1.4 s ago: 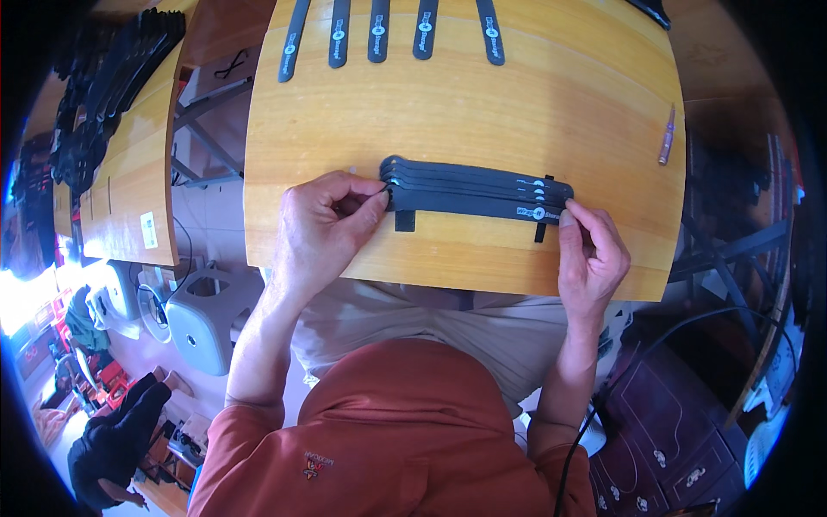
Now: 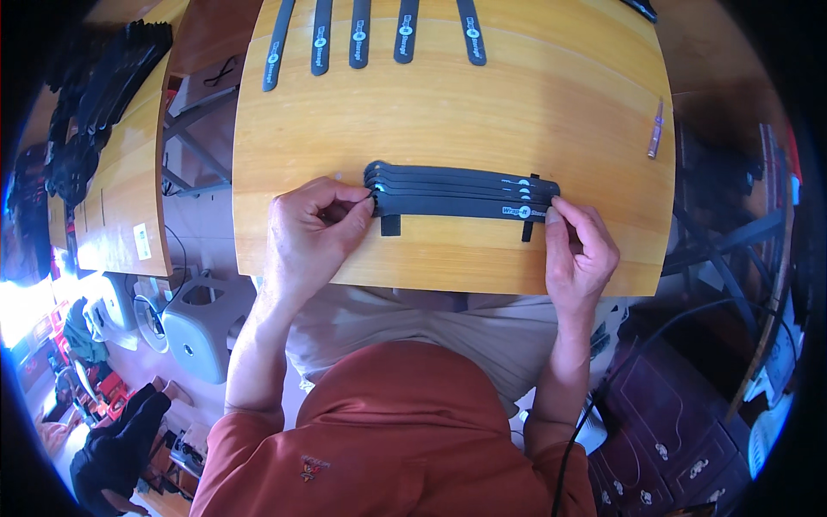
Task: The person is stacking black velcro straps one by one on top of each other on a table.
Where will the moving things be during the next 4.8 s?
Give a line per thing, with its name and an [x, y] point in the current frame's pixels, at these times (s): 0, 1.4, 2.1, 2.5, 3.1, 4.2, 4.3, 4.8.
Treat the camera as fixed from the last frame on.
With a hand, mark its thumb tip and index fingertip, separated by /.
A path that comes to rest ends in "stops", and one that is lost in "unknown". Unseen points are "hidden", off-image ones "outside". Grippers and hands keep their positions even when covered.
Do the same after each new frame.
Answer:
black velcro strap: [468, 16] [468, 16] [468, 16] [468, 16] [471, 4] [398, 279] [386, 280] [440, 266]
left hand: [365, 207]/[363, 200] [360, 204]/[358, 198] [367, 202]/[377, 189] [372, 216]/[381, 191] [363, 242]/[358, 197] [423, 252]/[456, 226] [415, 249]/[452, 230] [368, 234]/[374, 223]
right hand: [553, 213]/[555, 201] [549, 214]/[552, 205] [550, 218]/[551, 203] [447, 240]/[462, 193] [479, 65]/[491, 59] [466, 305]/[460, 300] [475, 299]/[475, 289] [528, 256]/[527, 245]

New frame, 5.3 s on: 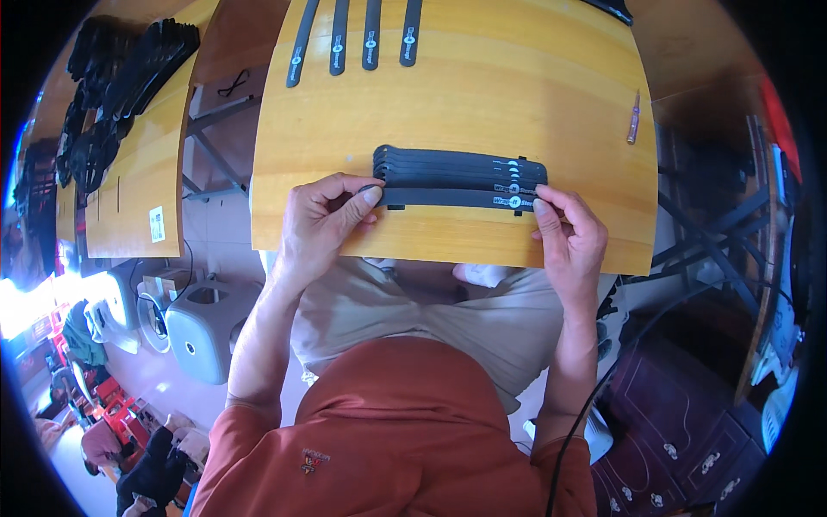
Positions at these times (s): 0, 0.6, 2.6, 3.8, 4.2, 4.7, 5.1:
right hand: [536, 202]/[537, 193] [541, 197]/[541, 191] [540, 198]/[542, 192] [538, 198]/[540, 194] [539, 198]/[541, 193] [539, 199]/[542, 191] [413, 231]/[421, 182]

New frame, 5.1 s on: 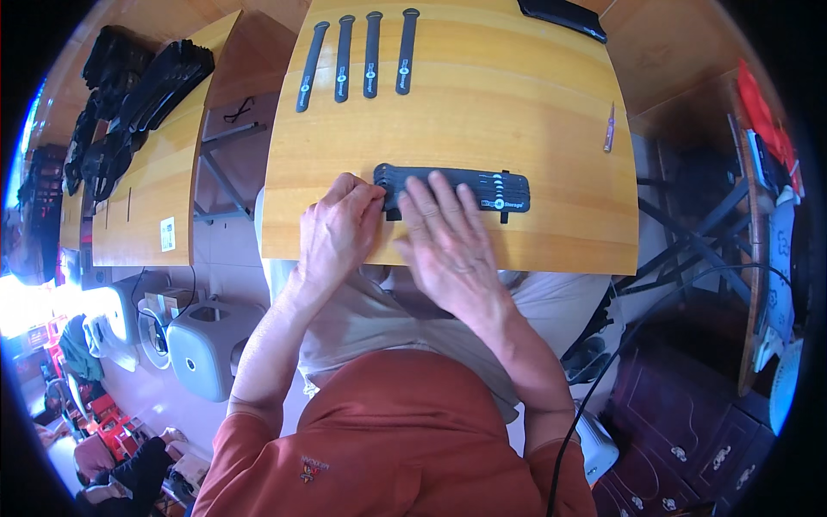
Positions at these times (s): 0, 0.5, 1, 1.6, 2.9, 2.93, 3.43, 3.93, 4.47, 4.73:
black velcro strap: [407, 50] [407, 50] [407, 50] [435, 50] [333, 217] [330, 209] [366, 277] [440, 233] [450, 205] [451, 201]
left hand: [375, 202]/[376, 195] [380, 206]/[378, 196] [381, 221]/[377, 209] [378, 222]/[374, 211] [386, 251]/[396, 233] [376, 245]/[385, 233] [364, 261]/[369, 254] [374, 222]/[378, 214] [375, 207]/[377, 201] [377, 206]/[376, 204]
right hand: [409, 242]/[416, 196] [481, 175]/[494, 153] [409, 100]/[421, 89] [457, 105]/[461, 102] [454, 297]/[447, 289] [458, 299]/[452, 289] [446, 293]/[450, 285] [525, 239]/[519, 230] [527, 216]/[527, 207] [530, 214]/[528, 206]

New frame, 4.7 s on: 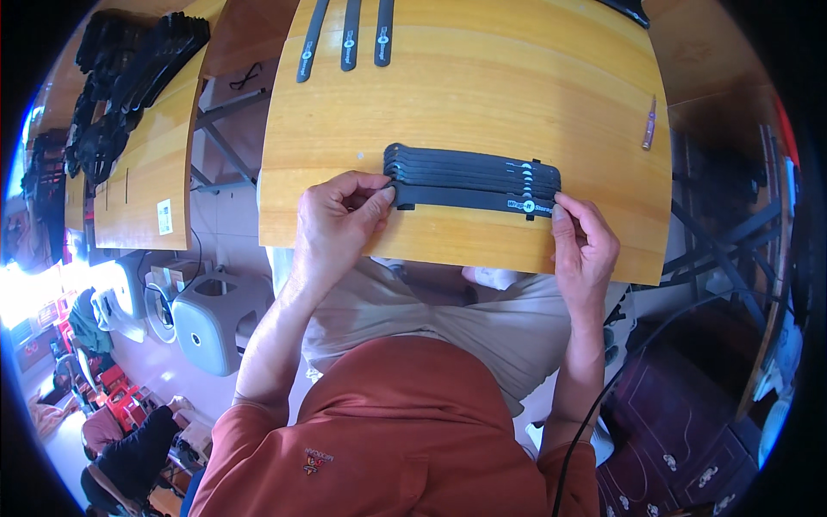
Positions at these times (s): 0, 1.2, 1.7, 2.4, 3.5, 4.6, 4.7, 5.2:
right hand: [558, 211]/[556, 201] [557, 207]/[557, 197] [555, 207]/[556, 197] [553, 207]/[555, 199] [554, 207]/[556, 198] [543, 211]/[543, 191] [486, 220]/[488, 181] [511, 239]/[538, 199]

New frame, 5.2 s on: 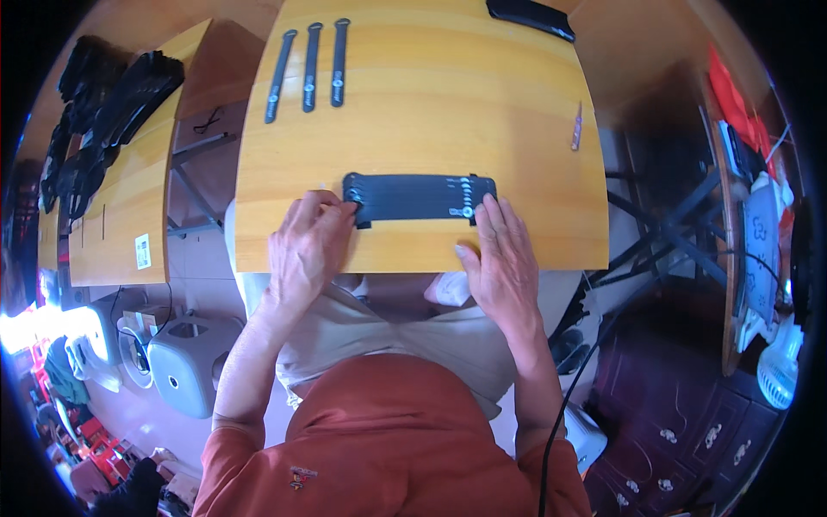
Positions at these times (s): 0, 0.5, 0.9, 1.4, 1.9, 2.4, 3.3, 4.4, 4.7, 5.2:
black velcro strap: [340, 62] [340, 62] [352, 60] [426, 77] [458, 98] [333, 264] [416, 222] [417, 216] stops
left hand: [347, 220]/[348, 207] [355, 250]/[353, 213] [358, 257]/[358, 216] [331, 233]/[327, 218] [340, 235]/[338, 223] [319, 242]/[331, 208] [346, 224]/[346, 214] stops
right hand: [461, 248]/[480, 210] [407, 159]/[416, 144] [357, 116]/[360, 95] [446, 123]/[452, 121] [476, 143]/[479, 133] [417, 301]/[413, 291] [490, 225]/[491, 215] [494, 216]/[495, 209] stops

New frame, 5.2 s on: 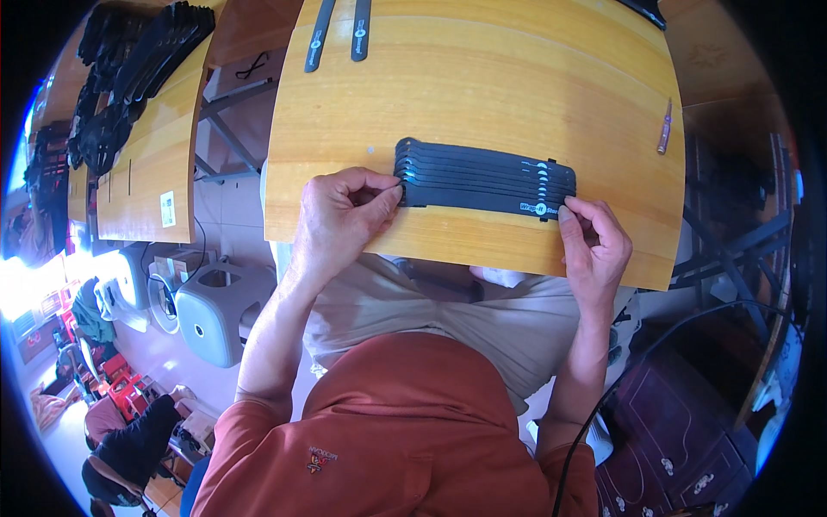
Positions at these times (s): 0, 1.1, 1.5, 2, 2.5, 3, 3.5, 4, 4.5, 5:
left hand: [395, 191]/[395, 187] [396, 191]/[394, 187] [395, 192]/[392, 187] [396, 192]/[394, 188] [394, 190]/[391, 187] [392, 190]/[391, 188] [392, 191]/[390, 188] [389, 191]/[386, 180] [460, 246]/[461, 193] [408, 248]/[405, 187]
right hand: [564, 212]/[567, 205] [565, 209]/[568, 203] [564, 211]/[568, 204] [564, 211]/[566, 204] [563, 211]/[565, 204] [562, 213]/[565, 205] [561, 213]/[563, 207] [564, 214]/[565, 204] [492, 222]/[509, 188] [523, 237]/[549, 202]

